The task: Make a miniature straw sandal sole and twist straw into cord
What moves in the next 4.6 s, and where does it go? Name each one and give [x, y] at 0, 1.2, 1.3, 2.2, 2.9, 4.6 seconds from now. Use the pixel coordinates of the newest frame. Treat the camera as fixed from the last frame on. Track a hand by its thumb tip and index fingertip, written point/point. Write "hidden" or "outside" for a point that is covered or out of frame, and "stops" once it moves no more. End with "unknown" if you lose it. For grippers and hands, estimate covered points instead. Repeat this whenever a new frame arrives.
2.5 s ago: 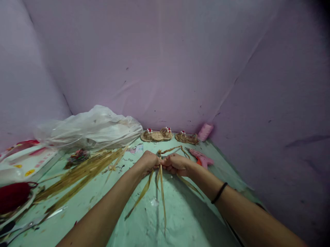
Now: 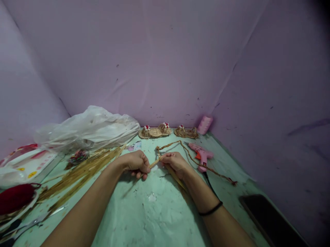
left hand: [149, 172]/[149, 172] [159, 162]/[155, 166] [157, 163]/[155, 165] [154, 162]/[152, 162] [163, 175]/[163, 174] [158, 164]/[153, 165]
right hand: [161, 161]/[160, 162] [160, 163]/[159, 165] [160, 163]/[159, 165] [157, 157]/[158, 162] [159, 163]/[157, 162] [164, 167]/[159, 166]

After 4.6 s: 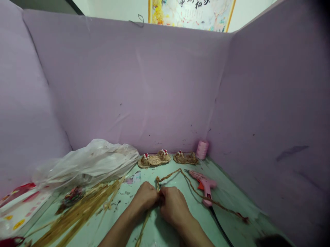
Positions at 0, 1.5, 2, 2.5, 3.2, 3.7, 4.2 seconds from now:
left hand: [160, 199]/[154, 201] [155, 200]/[153, 202] [150, 206]/[151, 209] [168, 220]/[167, 221] [161, 206]/[159, 207] [158, 202]/[154, 203] [158, 200]/[156, 202]
right hand: [166, 202]/[161, 202] [154, 195]/[154, 202] [156, 200]/[157, 204] [159, 203]/[157, 203] [163, 206]/[162, 209] [158, 205]/[162, 205] unknown

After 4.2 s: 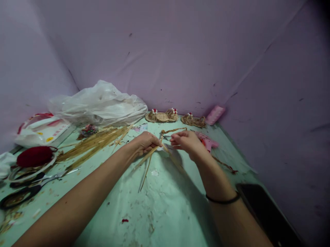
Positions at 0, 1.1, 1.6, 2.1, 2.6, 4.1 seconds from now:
left hand: [162, 144]/[160, 145] [159, 135]/[160, 138] [162, 150]/[161, 151] [162, 150]/[158, 148] [161, 149]/[161, 151] [149, 152]/[153, 154]

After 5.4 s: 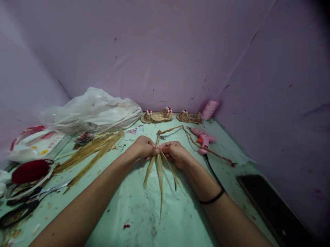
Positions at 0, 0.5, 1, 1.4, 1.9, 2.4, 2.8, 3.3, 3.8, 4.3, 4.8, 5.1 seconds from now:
narrow straw strip: [160, 180] [174, 180] hidden hidden hidden hidden hidden hidden hidden hidden hidden hidden
left hand: [158, 153]/[156, 151] [159, 153]/[155, 153] [158, 153]/[153, 152] [158, 154]/[154, 152] [156, 151]/[155, 152] [155, 151]/[155, 153] [152, 156]/[153, 157] [156, 155]/[156, 159] [157, 157]/[156, 156] [158, 154]/[154, 154] [156, 156]/[156, 158] [157, 163]/[156, 165]
right hand: [159, 151]/[158, 152] [159, 152]/[161, 153] [159, 151]/[160, 153] [163, 153]/[162, 156] [159, 149]/[161, 155] [155, 152]/[155, 155] [159, 154]/[161, 156] [159, 153]/[161, 156] [162, 155]/[159, 157] [160, 159]/[157, 161] [157, 154]/[160, 157] [159, 156]/[160, 157]

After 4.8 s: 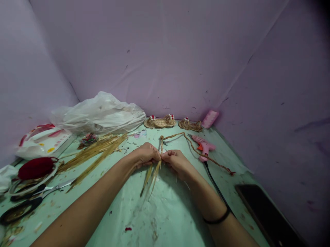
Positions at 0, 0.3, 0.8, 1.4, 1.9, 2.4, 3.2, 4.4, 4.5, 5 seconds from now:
left hand: [159, 160]/[159, 162] [160, 167]/[159, 169] [163, 158]/[163, 162] [159, 163]/[159, 165] [161, 160]/[159, 161] [159, 169]/[158, 172] [161, 164]/[161, 165] stops
right hand: [161, 158]/[163, 161] [162, 160]/[163, 161] [162, 160]/[163, 162] [166, 163]/[165, 166] [166, 153]/[164, 159] [163, 163]/[163, 165] [163, 163]/[163, 165] [173, 163]/[174, 165] [174, 159]/[177, 162] [186, 151]/[184, 148]

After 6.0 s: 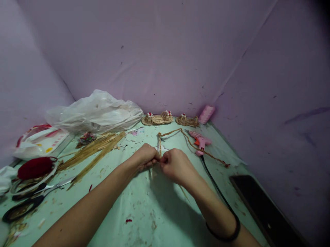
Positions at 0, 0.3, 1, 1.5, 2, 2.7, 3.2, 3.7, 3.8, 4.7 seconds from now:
wide straw strip: hidden hidden hidden hidden hidden [106, 158] [100, 148] [129, 172] [131, 174] [145, 194]
left hand: [159, 160]/[157, 161] [157, 159]/[157, 160] [152, 164]/[154, 166] [117, 135]/[117, 137] [111, 140]/[113, 139] [119, 141]/[121, 141] [113, 132]/[114, 134] [145, 162]/[148, 163] [150, 163]/[152, 164] [160, 161]/[156, 167]
right hand: [162, 163]/[161, 166] [162, 163]/[159, 166] [157, 158]/[160, 164] [156, 158]/[160, 165] [156, 158]/[161, 165] [156, 158]/[159, 164] [156, 157]/[160, 163] [157, 155]/[158, 160] stops

